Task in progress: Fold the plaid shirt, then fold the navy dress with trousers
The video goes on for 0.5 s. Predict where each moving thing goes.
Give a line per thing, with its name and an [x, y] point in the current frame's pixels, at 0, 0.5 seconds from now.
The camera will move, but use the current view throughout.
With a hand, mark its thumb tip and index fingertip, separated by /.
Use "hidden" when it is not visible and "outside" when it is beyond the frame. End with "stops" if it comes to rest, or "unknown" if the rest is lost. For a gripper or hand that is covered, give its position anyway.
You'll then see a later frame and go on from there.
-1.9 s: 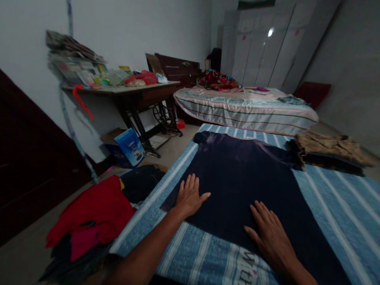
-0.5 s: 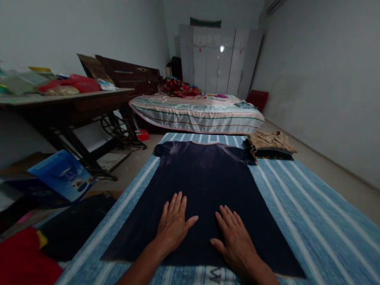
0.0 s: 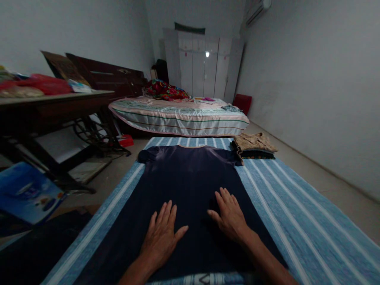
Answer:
right hand: [209, 211]/[216, 193] [225, 197]/[234, 186]

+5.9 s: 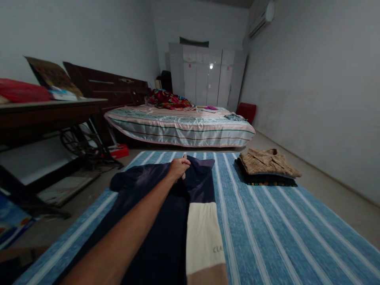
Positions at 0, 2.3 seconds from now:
navy T-shirt with cream and tan panels: [169, 218] [166, 209]
left hand: [188, 166]/[191, 165] [210, 164]/[208, 162]

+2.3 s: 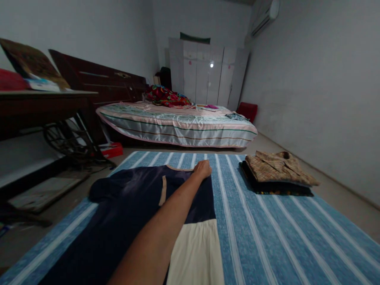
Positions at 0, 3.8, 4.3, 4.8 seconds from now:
navy T-shirt with cream and tan panels: [159, 223] [157, 229] [150, 258] outside
left hand: [212, 168]/[209, 166] [213, 177]/[212, 176] [200, 188]/[200, 186] [191, 207]/[187, 206]

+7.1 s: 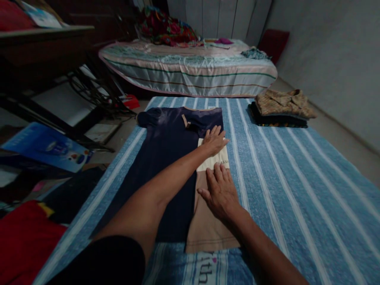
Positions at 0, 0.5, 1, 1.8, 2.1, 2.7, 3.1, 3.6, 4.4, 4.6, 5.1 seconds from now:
left hand: [228, 140]/[224, 132] [226, 157]/[224, 147] [220, 176]/[219, 163] [213, 190]/[213, 175] [206, 206]/[210, 188] [202, 210]/[206, 190] [202, 209]/[206, 190] [205, 216]/[206, 195] [191, 254]/[194, 228] [188, 249]/[193, 225] [183, 237]/[192, 223]
right hand: [200, 188]/[208, 169] [195, 214]/[201, 187] [190, 236]/[195, 199] [191, 254]/[192, 225] [208, 253]/[199, 240] [209, 231]/[211, 208] [211, 247]/[211, 223] [207, 256]/[198, 245] [209, 260]/[200, 252] [205, 249]/[197, 242] [195, 180]/[194, 167]

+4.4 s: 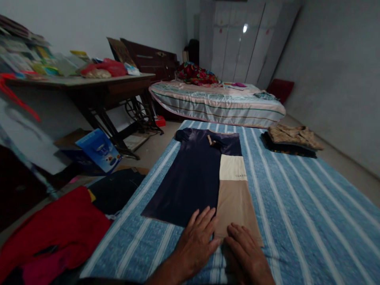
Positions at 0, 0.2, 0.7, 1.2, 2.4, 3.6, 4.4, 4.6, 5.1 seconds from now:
navy T-shirt with cream and tan panels: [203, 173] [203, 173] [203, 173] [203, 173] [198, 164] [198, 164] [199, 163] stops
left hand: [218, 241]/[221, 220] [214, 239]/[219, 219] [208, 230]/[217, 218] [209, 186]/[212, 178] [213, 145]/[214, 145] [216, 146]/[218, 145] [217, 147]/[218, 146] stops
right hand: [232, 252]/[225, 241] [229, 241]/[223, 232] [221, 183]/[221, 172] [215, 177]/[218, 166] [213, 179]/[217, 169] unknown

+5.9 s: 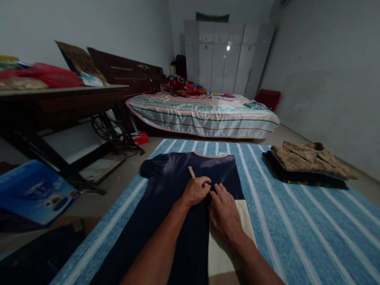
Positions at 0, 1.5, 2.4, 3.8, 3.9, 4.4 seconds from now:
navy T-shirt with cream and tan panels: [181, 212] [181, 207] [185, 203] [186, 201] [186, 202] [183, 210]
left hand: [207, 186]/[212, 183] [210, 177]/[202, 168] [220, 169]/[221, 169] [216, 163]/[216, 166] [212, 161]/[212, 165] [114, 171]/[112, 178]
right hand: [215, 207]/[210, 193] [206, 208]/[209, 195] [205, 207]/[209, 193] [206, 205]/[209, 192] [206, 205]/[209, 192] [206, 209]/[209, 196]

